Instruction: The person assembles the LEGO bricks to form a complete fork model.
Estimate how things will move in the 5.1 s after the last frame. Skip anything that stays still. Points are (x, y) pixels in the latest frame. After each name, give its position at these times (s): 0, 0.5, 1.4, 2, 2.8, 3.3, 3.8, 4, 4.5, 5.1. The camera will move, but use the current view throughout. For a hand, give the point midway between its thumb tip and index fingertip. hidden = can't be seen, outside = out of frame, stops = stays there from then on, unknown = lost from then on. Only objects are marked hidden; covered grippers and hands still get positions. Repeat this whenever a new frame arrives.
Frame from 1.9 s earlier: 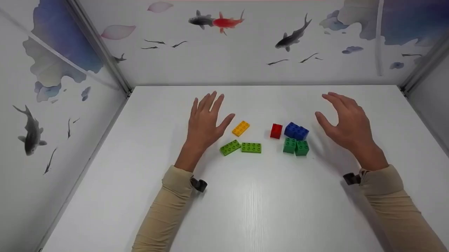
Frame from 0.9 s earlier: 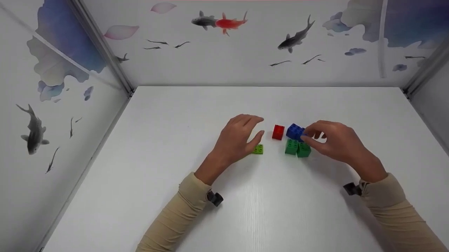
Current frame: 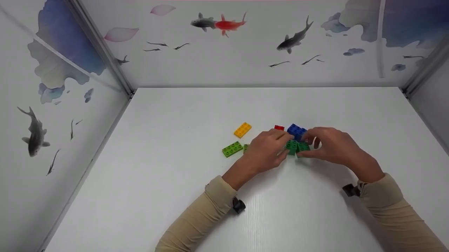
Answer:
dark green square brick: (292, 148) (292, 148) (291, 148) (281, 155) (279, 159) stops
dark green square brick: (303, 148) (303, 148) (303, 149) (296, 143) (284, 148) stops
left hand: (293, 146) (296, 147) (293, 147) (284, 153) (279, 157) stops
right hand: (304, 151) (304, 152) (305, 155) (298, 147) (289, 152) (286, 153) stops

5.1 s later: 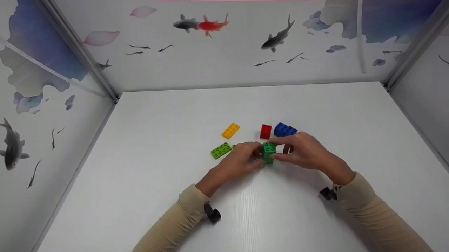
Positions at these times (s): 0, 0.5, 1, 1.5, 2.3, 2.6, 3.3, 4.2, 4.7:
dark green square brick: (268, 159) (268, 159) (268, 159) (268, 159) (268, 157) (261, 147) (227, 137) (216, 137) (216, 137)
dark green square brick: (269, 149) (269, 149) (269, 149) (269, 149) (270, 148) (261, 138) (226, 129) (215, 129) (215, 129)
left hand: (268, 157) (268, 157) (268, 157) (268, 158) (268, 156) (261, 146) (229, 137) (217, 137) (221, 152)
right hand: (273, 153) (272, 153) (272, 153) (273, 153) (273, 153) (271, 150) (264, 152) (251, 151) (250, 151)

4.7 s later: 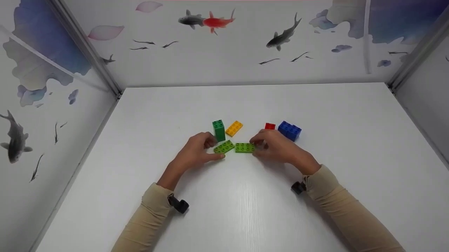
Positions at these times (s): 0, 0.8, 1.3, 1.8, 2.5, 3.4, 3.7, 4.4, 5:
lime green flat brick: (224, 148) (233, 150) (246, 154) (249, 158) stops
lime green flat brick: (246, 148) (254, 152) (266, 154) (270, 157) stops
left hand: (224, 150) (232, 153) (244, 156) (247, 159) stops
right hand: (253, 150) (263, 154) (276, 157) (280, 158) (280, 159) (279, 157) (285, 146) (296, 132) (295, 136)

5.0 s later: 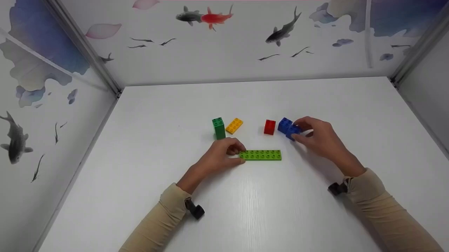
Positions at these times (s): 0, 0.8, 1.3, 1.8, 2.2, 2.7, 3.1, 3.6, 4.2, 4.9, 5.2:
blue square brick: (293, 132) (285, 138) (281, 147) (278, 150) stops
right hand: (296, 132) (288, 138) (284, 147) (281, 151) (280, 150) (280, 151) (279, 152) (279, 152) (277, 153) (278, 134) (278, 127)

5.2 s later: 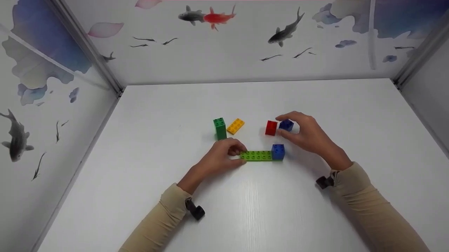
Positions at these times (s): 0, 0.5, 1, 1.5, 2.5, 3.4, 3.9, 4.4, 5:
red square brick: (271, 128) (270, 128) (268, 129) (270, 128) (262, 150) stops
right hand: (280, 128) (275, 128) (273, 129) (273, 129) (264, 151) stops

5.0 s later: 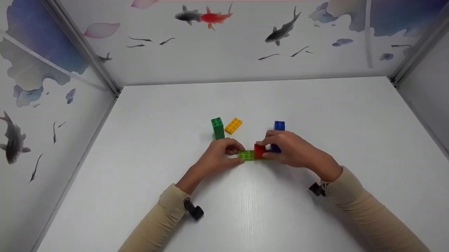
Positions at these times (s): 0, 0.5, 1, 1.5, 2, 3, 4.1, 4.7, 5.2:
blue square brick: (279, 126) (279, 126) (279, 126) (280, 128) (280, 129) (276, 130) (249, 139) (243, 147) (243, 149)
right hand: (263, 153) (262, 153) (273, 135) (282, 129) (284, 129) (280, 129) (255, 140) (249, 148) (249, 151)

